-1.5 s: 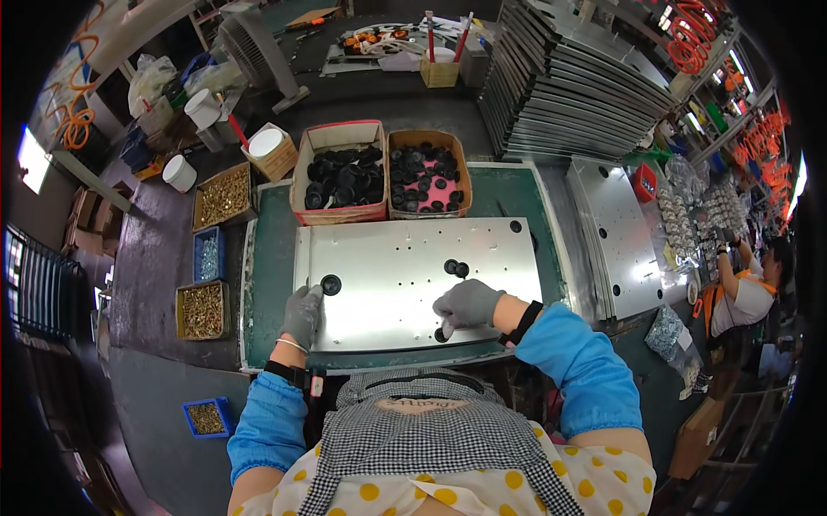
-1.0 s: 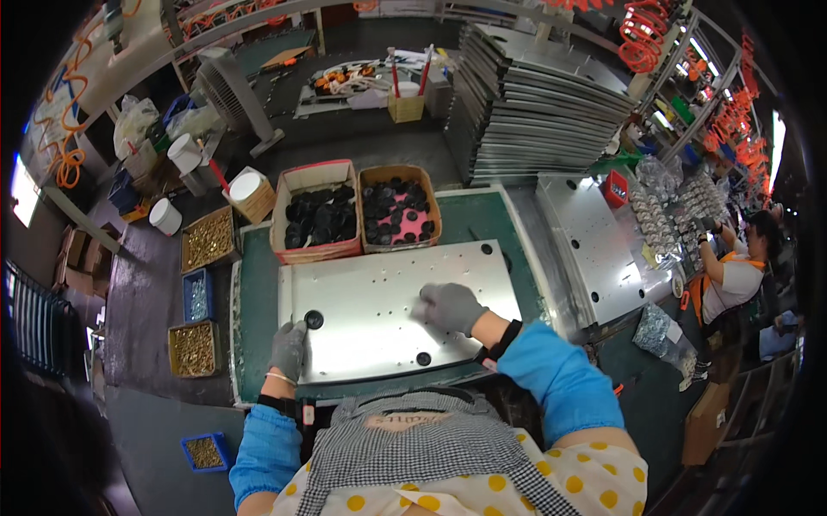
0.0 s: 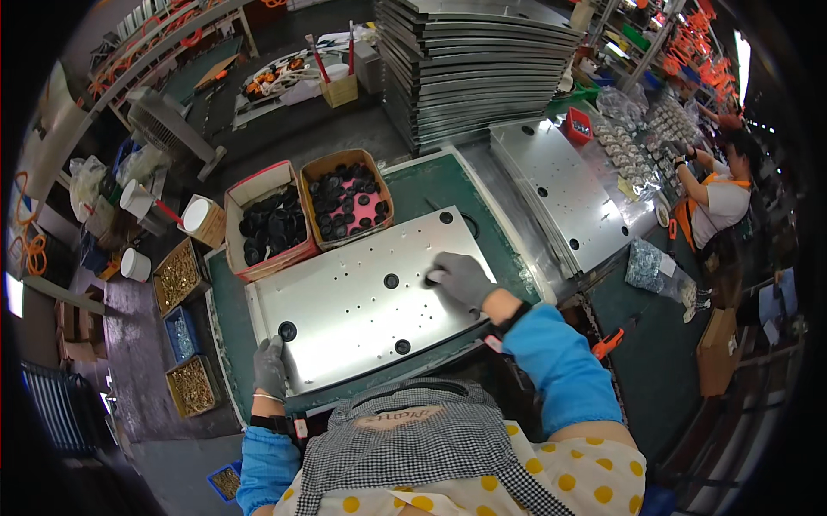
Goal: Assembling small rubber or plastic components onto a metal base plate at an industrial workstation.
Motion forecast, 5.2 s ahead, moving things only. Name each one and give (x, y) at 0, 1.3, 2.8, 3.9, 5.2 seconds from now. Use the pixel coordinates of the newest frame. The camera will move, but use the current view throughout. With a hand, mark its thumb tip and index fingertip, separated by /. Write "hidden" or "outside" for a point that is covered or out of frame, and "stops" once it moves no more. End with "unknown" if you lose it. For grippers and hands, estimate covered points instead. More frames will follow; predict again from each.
perforated metal base plate: (370, 301) (370, 301) (393, 300) (564, 192) (567, 184)
small black rubber grommet: (402, 346) (402, 346) (396, 362) (529, 195) (543, 190)
small black rubber grommet: (429, 280) (472, 315) (485, 331) (565, 248) (575, 243)
small black rubber grommet: (392, 281) (392, 281) (500, 272) hidden (408, 324)
left hand: (276, 336)/(281, 342) (274, 337)/(281, 341) (268, 345)/(269, 337) (518, 193)/(515, 192) (276, 370)/(278, 373)
right hand: (434, 277)/(438, 274) (475, 318)/(474, 301) (489, 278)/(484, 273) (595, 253)/(599, 251) (410, 320)/(410, 315)

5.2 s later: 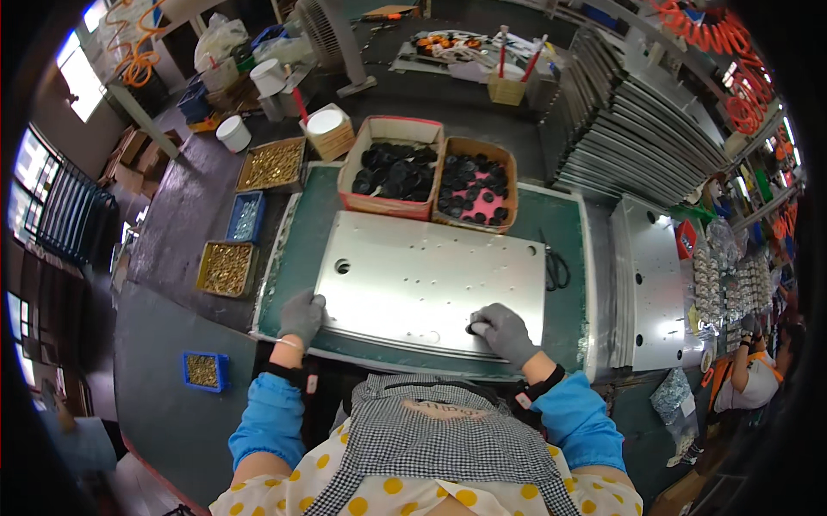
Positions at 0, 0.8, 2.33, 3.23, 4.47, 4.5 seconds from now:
small black rubber grommet: (473, 328) (432, 338) stops
small black rubber grommet: hidden hidden hidden (493, 299) (502, 344) (502, 344)
small black rubber grommet: hidden hidden hidden (465, 254) (461, 234) (461, 234)
left hand: (319, 298)/(318, 302) (329, 294)/(319, 287) (332, 276)/(319, 277) (332, 274)/(322, 272) stops
right hand: (473, 326)/(474, 321) (430, 342)/(436, 333) (448, 215)/(451, 202) (496, 308)/(495, 298) (495, 349)/(504, 342) (495, 348)/(504, 340)

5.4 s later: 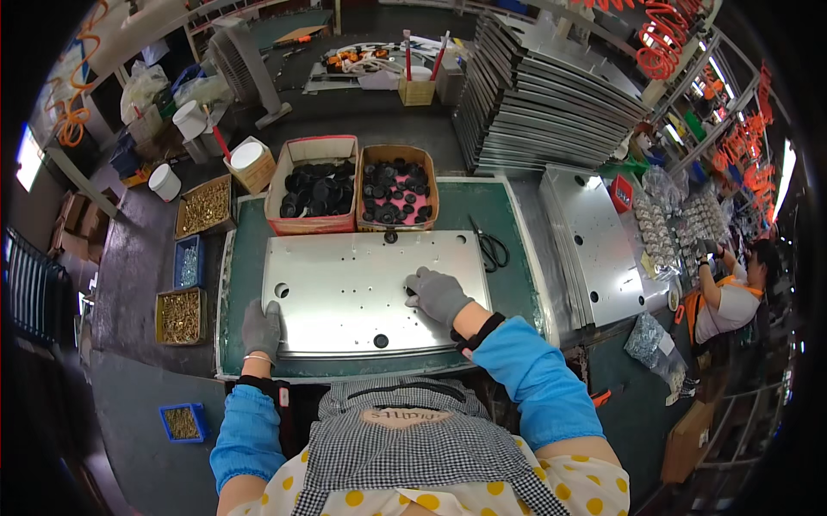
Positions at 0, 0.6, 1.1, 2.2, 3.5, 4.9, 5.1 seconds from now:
perforated metal base plate: (375, 293) (374, 297) (375, 297) (376, 298) (351, 291) (361, 296) (362, 295)
small black rubber grommet: (411, 289) (459, 241) (459, 240) (459, 247) hidden hidden hidden
large black rubber grommet: hidden hidden hidden hidden (365, 206) (303, 287) (303, 289)
left hand: (274, 304)/(262, 301) (271, 306)/(261, 306) (268, 307)/(259, 309) (266, 307)/(258, 312) (287, 305)/(279, 305) (292, 293)/(285, 304) (291, 293)/(285, 304)
right hand: (411, 299)/(414, 287) (463, 235)/(468, 235) (452, 244)/(463, 239) (459, 245)/(457, 236) (361, 206)/(369, 205) (297, 283)/(306, 280) (297, 287)/(306, 283)

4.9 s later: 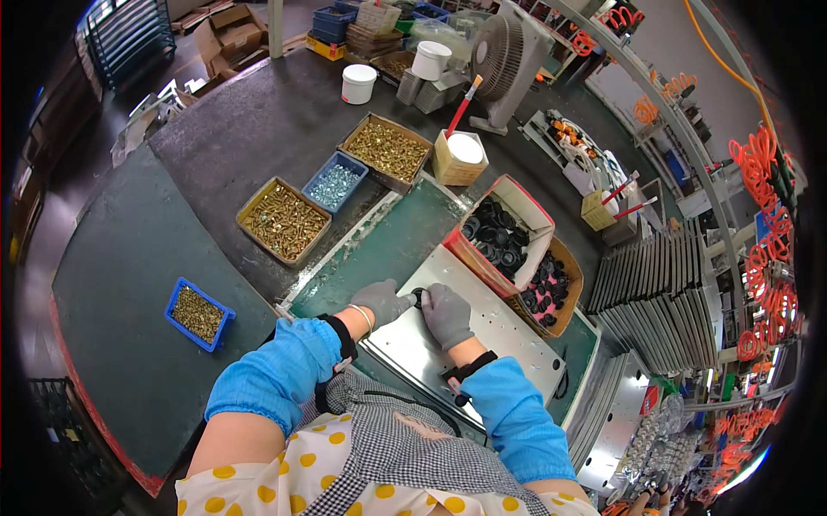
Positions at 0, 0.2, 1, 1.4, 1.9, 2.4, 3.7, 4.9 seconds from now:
perforated metal base plate: (465, 348) (467, 349) (455, 350) (454, 347) (467, 348) (469, 350) (553, 361) (607, 425)
small black rubber grommet: (460, 400) (460, 400) (460, 400) (460, 400) (456, 400) (451, 400) (506, 409) (600, 408)
small black rubber grommet: hidden hidden hidden hidden (512, 429) hidden (573, 469) (578, 457)
small black rubber grommet: hidden hidden hidden hidden (557, 362) (559, 363) (615, 419) hidden
large black rubber grommet: (419, 297) (418, 299) (415, 302) (413, 300) (407, 295) (405, 292) (523, 265) hidden
left hand: (414, 298)/(390, 295) (413, 298)/(389, 295) (409, 297)/(390, 298) (407, 294)/(390, 295) (390, 299)/(378, 296) (388, 298)/(377, 298) (506, 258)/(499, 255) (430, 297)/(425, 291)
right hand: (424, 294)/(430, 296) (420, 297)/(428, 298) (421, 302)/(431, 291) (416, 293)/(427, 285) (546, 396)/(550, 393) (489, 414)/(502, 406) (583, 452)/(586, 429) (594, 488)/(589, 484)

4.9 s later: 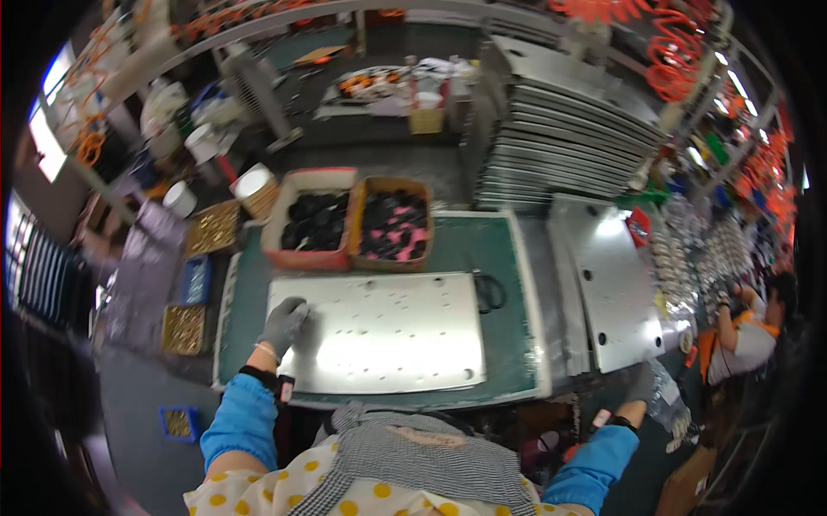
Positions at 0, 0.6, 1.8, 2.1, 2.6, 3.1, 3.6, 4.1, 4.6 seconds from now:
large black rubber grommet: hidden hidden hidden hidden (336, 220) (299, 262) (299, 333) stops
left hand: (302, 309)/(302, 305) (272, 342)/(272, 340) (306, 337)/(294, 334) (304, 336)/(294, 334) (307, 334)/(299, 328) stops
right hand: (646, 355)/(639, 354) (425, 390)/(414, 378) (381, 267)/(385, 261) (333, 242)/(342, 233) (349, 228)/(348, 222) (319, 258)/(319, 256) (309, 325)/(315, 320) (313, 331)/(319, 326) (310, 341)/(314, 326)

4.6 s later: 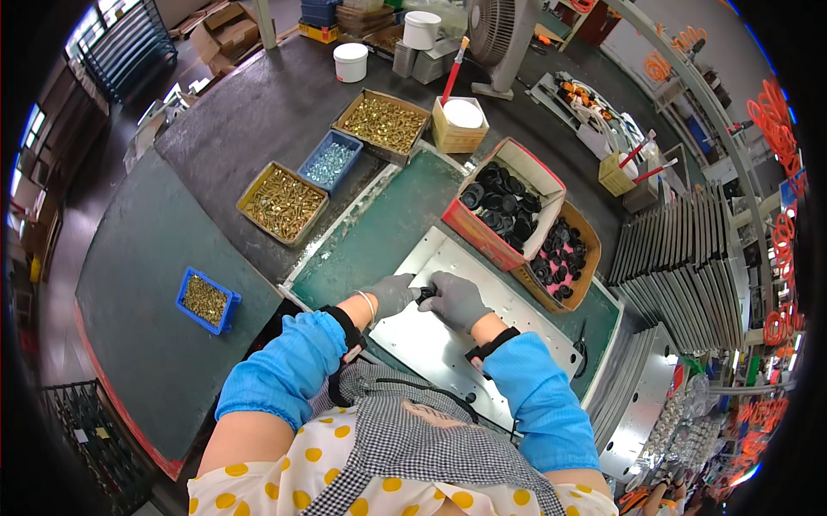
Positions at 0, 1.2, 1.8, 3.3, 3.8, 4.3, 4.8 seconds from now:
perforated metal base plate: (473, 333) (469, 335) (474, 336) (484, 342) stops
small black rubber grommet: hidden hidden (519, 326) (466, 390) stops
left hand: (420, 294)/(409, 285) (414, 292)/(404, 283) (410, 287)/(402, 286) (412, 288)/(414, 298) stops
right hand: (425, 307)/(435, 294) (527, 267)/(537, 256) (520, 335)/(524, 325) (471, 388)/(474, 386) (457, 396)/(467, 386) (466, 390)/(477, 385) (456, 399)/(471, 382)

